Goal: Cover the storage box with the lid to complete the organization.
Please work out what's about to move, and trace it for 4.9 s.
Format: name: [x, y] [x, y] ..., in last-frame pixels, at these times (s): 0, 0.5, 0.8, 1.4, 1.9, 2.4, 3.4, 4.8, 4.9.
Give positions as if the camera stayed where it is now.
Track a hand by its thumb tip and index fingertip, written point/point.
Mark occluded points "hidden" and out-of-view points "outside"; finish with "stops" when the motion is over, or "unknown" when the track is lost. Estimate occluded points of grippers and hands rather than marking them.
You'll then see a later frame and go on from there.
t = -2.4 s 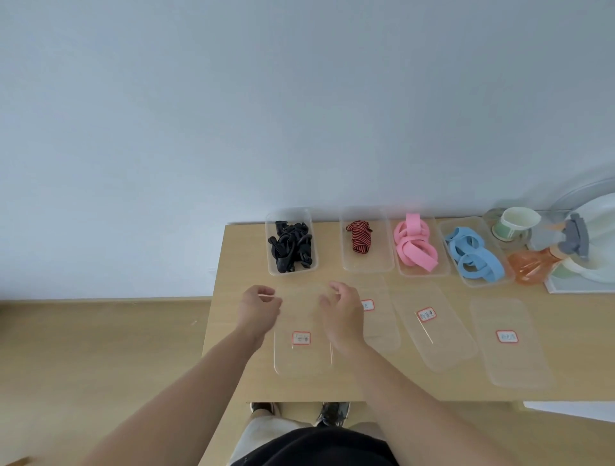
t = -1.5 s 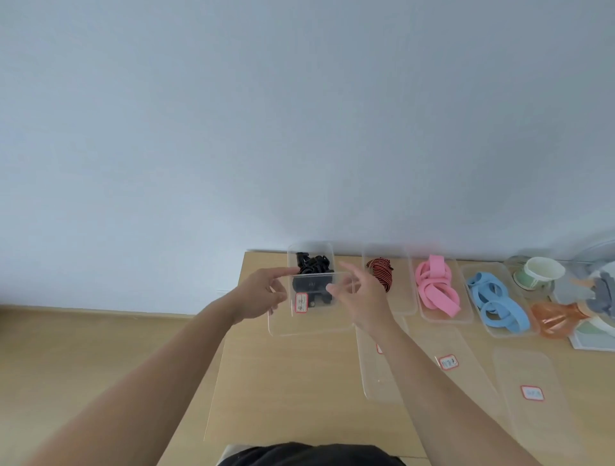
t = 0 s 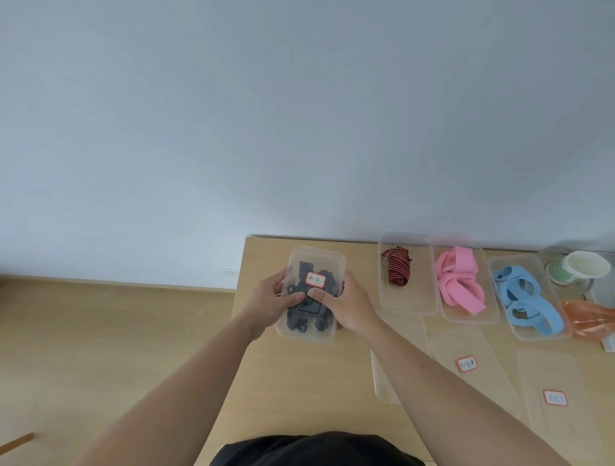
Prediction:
left hand: [306, 294]/[304, 265] [304, 290]/[300, 274] [306, 291]/[299, 275] [305, 289]/[281, 252] [306, 291]/[285, 250] [305, 282]/[286, 249] [306, 280]/[288, 253] [324, 304]/[318, 269] [329, 306]/[317, 267]
right hand: [308, 289]/[328, 279] [316, 296]/[319, 288] [319, 295]/[322, 287] [314, 294]/[340, 248] [319, 300]/[334, 253] [316, 295]/[332, 251] [341, 269]/[334, 254] [314, 296]/[327, 271] [321, 302]/[332, 277]

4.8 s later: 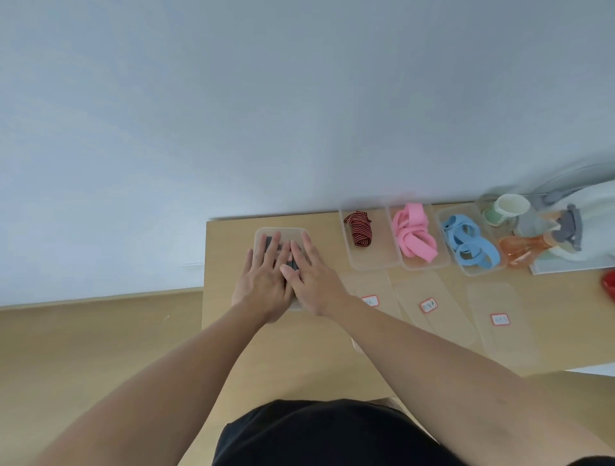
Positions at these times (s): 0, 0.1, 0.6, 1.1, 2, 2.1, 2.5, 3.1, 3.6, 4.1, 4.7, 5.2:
clear labelled lid for the striped-cord box: [373, 309] [373, 309] [373, 311] [369, 316] [381, 272] [376, 271] [358, 279] [363, 280] [359, 280] stops
clear box with red striped cord: [368, 235] [368, 235] [368, 235] [368, 235] [362, 241] [362, 253] [357, 278] [362, 279] [358, 280] stops
left hand: [295, 272]/[284, 241] [300, 273]/[283, 240] [355, 305]/[349, 299] [341, 318]/[343, 312] [352, 279]/[343, 261] [349, 293]/[346, 276] [317, 303]/[322, 282] [364, 327]/[347, 251] [364, 325]/[356, 242] [383, 325]/[353, 245] [379, 320]/[349, 267] [376, 322]/[355, 270]
right hand: [284, 265]/[294, 241] [291, 270]/[299, 246] [373, 308]/[379, 303] [384, 298]/[384, 294] [411, 259]/[419, 234] [408, 256]/[409, 226] [367, 259]/[379, 240] [360, 267]/[373, 242] [353, 279]/[359, 246] [361, 269]/[372, 237] [361, 284]/[375, 252] [368, 285]/[383, 259]

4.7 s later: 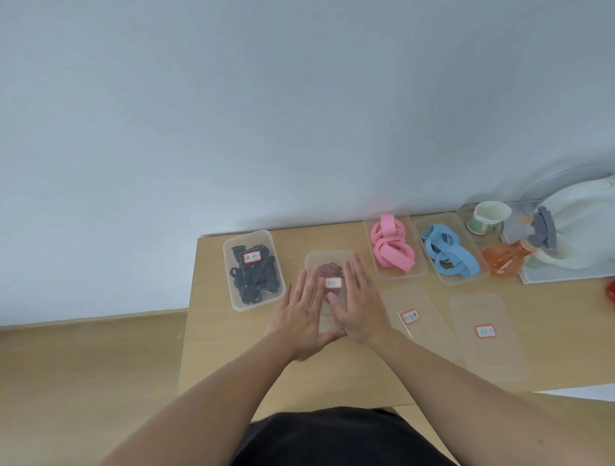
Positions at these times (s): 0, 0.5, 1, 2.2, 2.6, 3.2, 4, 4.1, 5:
clear labelled lid for the striped-cord box: [332, 292] [331, 293] [326, 280] stops
clear box with red striped cord: [332, 292] [331, 293] [325, 282] stops
clear labelled lid for the pink-ribbon box: [419, 326] [419, 326] [419, 326] [416, 294] [438, 268] [397, 251] [405, 285] [406, 285] [410, 291]
clear box with pink ribbon: [394, 245] [394, 245] [394, 245] [394, 245] [396, 245] [398, 279] [401, 293] stops
left hand: [346, 327]/[321, 276] [344, 329]/[326, 279] [334, 314]/[324, 279] [411, 307]/[412, 305] [388, 231]/[389, 205] [380, 269]/[387, 266] [380, 270]/[369, 258] [381, 271]/[368, 255] [384, 276]/[394, 285]
right hand: [330, 292]/[348, 262] [336, 292]/[355, 268] [369, 343]/[384, 328] [436, 279]/[436, 280] [457, 254]/[464, 235] [398, 231]/[414, 216] [393, 271]/[416, 248] [395, 273]/[416, 248] [400, 290]/[413, 253]

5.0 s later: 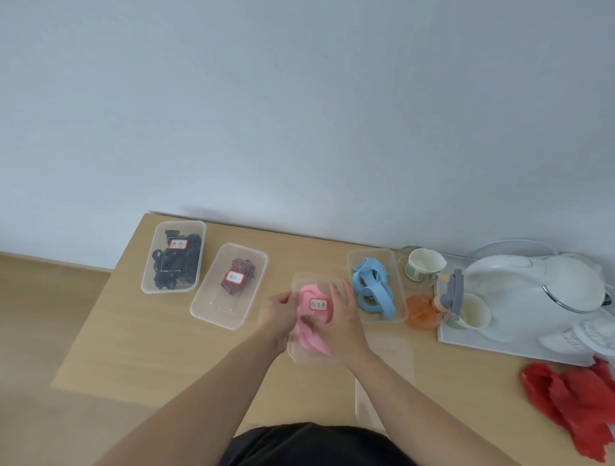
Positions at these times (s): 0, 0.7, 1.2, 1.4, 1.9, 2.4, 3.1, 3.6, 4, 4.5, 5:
left hand: [295, 296]/[303, 307] [290, 304]/[287, 287] [289, 298]/[287, 284] [287, 294]/[288, 285] [284, 287]/[292, 279] [288, 282]/[293, 283] [300, 312]/[303, 289] [307, 304]/[306, 275] [320, 323]/[301, 295] [325, 329]/[306, 296] [323, 328]/[301, 290]
right hand: [302, 313]/[333, 281] [306, 307]/[332, 282] [304, 306]/[324, 291] [304, 306]/[323, 293] [302, 302]/[318, 280] [303, 301]/[321, 279] [308, 307]/[318, 280] [304, 320]/[317, 290] [311, 317]/[317, 291] [312, 341]/[315, 301] [309, 338]/[313, 298]

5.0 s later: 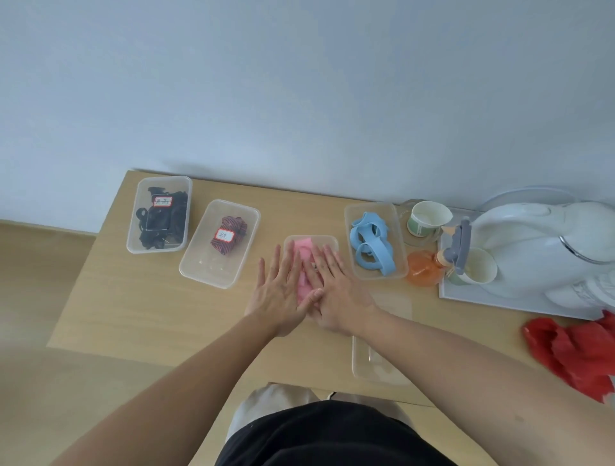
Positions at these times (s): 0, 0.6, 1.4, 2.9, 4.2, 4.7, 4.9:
clear labelled lid for the pink-ribbon box: [311, 279] [306, 253] [299, 233] stops
clear box with pink ribbon: [311, 279] [307, 253] [300, 233] stops
clear labelled lid for the blue-ribbon box: [382, 336] [382, 336] [382, 336] [382, 337] [352, 297] stops
clear box with blue ribbon: [374, 241] [374, 241] [374, 241] [374, 241] [350, 293] stops
left hand: [318, 287]/[296, 248] [307, 261]/[292, 231] [315, 249]/[290, 215] [354, 332]/[353, 327] [317, 320]/[327, 307] [327, 289]/[322, 263] [329, 291]/[326, 261]
right hand: [305, 297]/[308, 257] [298, 268]/[310, 234] [291, 265]/[313, 226] [412, 326]/[405, 321] [346, 298]/[375, 269] [346, 291]/[380, 267] [347, 289]/[383, 265]

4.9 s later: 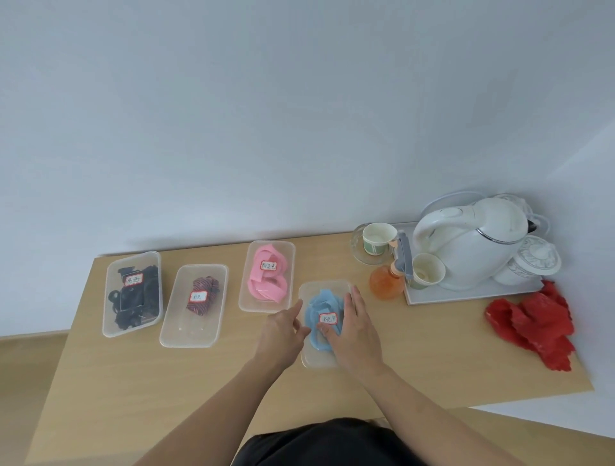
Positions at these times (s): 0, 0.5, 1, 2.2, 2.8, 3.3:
left hand: [307, 325]/[299, 297] [314, 327]/[302, 293] [317, 360]/[299, 297] [329, 360]/[308, 314] [320, 348]/[302, 320] [306, 362]/[298, 356]
right hand: [323, 319]/[350, 288] [323, 315]/[351, 284] [326, 317]/[343, 289] [326, 350]/[337, 304] [323, 338]/[351, 310] [328, 354]/[335, 329]

